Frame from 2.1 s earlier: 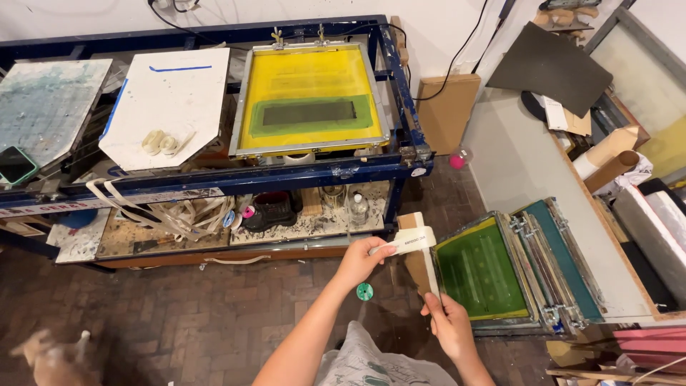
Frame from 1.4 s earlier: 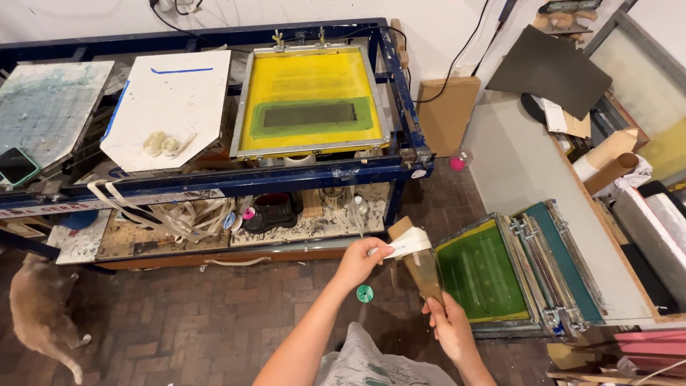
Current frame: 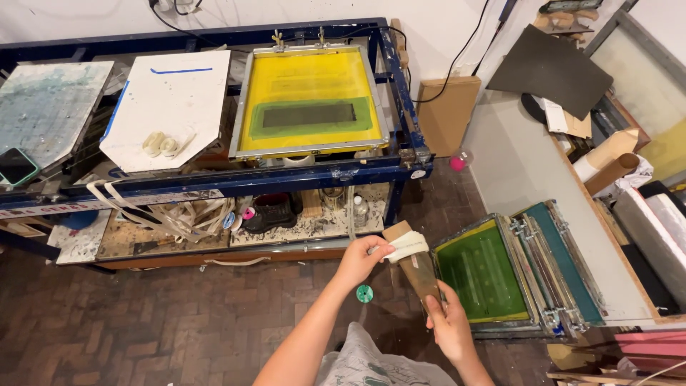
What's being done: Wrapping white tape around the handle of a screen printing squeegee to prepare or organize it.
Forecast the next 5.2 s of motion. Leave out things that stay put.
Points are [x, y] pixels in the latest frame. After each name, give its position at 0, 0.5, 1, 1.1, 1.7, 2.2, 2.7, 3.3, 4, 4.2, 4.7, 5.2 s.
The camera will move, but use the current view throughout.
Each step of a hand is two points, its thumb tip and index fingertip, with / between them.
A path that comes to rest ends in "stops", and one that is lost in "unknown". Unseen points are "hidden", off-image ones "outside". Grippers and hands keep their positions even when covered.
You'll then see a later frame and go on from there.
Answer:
right hand: [429, 296]/[434, 280] [433, 297]/[425, 315] [428, 299]/[430, 279] [432, 295]/[425, 309] [426, 299]/[429, 279] [422, 306]/[425, 289] [415, 306]/[426, 292] [416, 310]/[420, 308] [431, 294]/[421, 308] [409, 300]/[422, 281] [410, 297]/[416, 289] [420, 294]/[419, 304]

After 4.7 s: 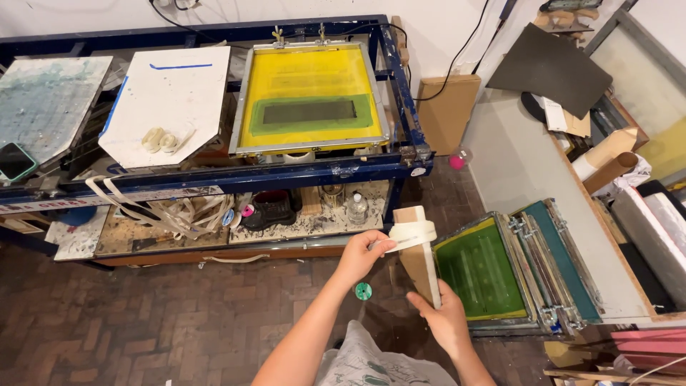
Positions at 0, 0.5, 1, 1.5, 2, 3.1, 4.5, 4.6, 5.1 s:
white printed tape ribbon: [412, 234] [407, 236] [408, 238] [410, 238] [405, 237] [405, 237] [402, 235] [401, 237] [398, 240]
right hand: [410, 294]/[416, 286] [421, 291]/[419, 300] [423, 290]/[417, 282] [418, 296]/[421, 278] [420, 295]/[418, 290] [426, 292]/[424, 311] [422, 295]/[407, 284] [423, 294]/[409, 285] [438, 292]/[411, 293]

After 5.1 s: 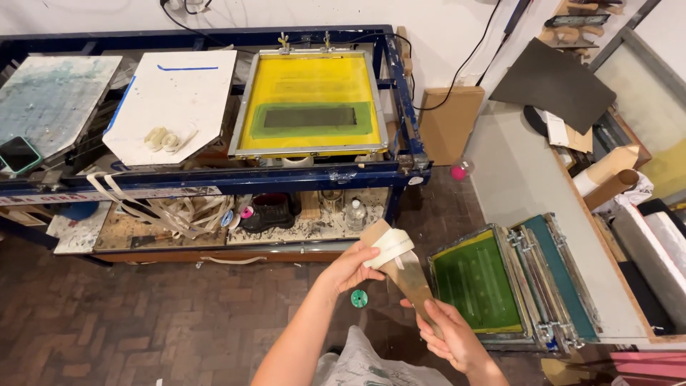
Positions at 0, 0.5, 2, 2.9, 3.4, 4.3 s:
wooden squeegee: [405, 272] [392, 266] [223, 148] [271, 169] [434, 263] [571, 120]
white printed tape ribbon: [389, 247] [349, 235] [147, 139] [132, 121] hidden hidden
left hand: [380, 251]/[388, 245] [344, 239]/[351, 238] [154, 146]/[141, 143] [218, 217]/[220, 195] [344, 282]/[350, 271] [429, 153]/[403, 145]
right hand: [426, 300]/[400, 301] [426, 294]/[403, 301] [233, 161]/[230, 167] [262, 193]/[259, 188] [410, 301]/[417, 290] [566, 146]/[560, 147]

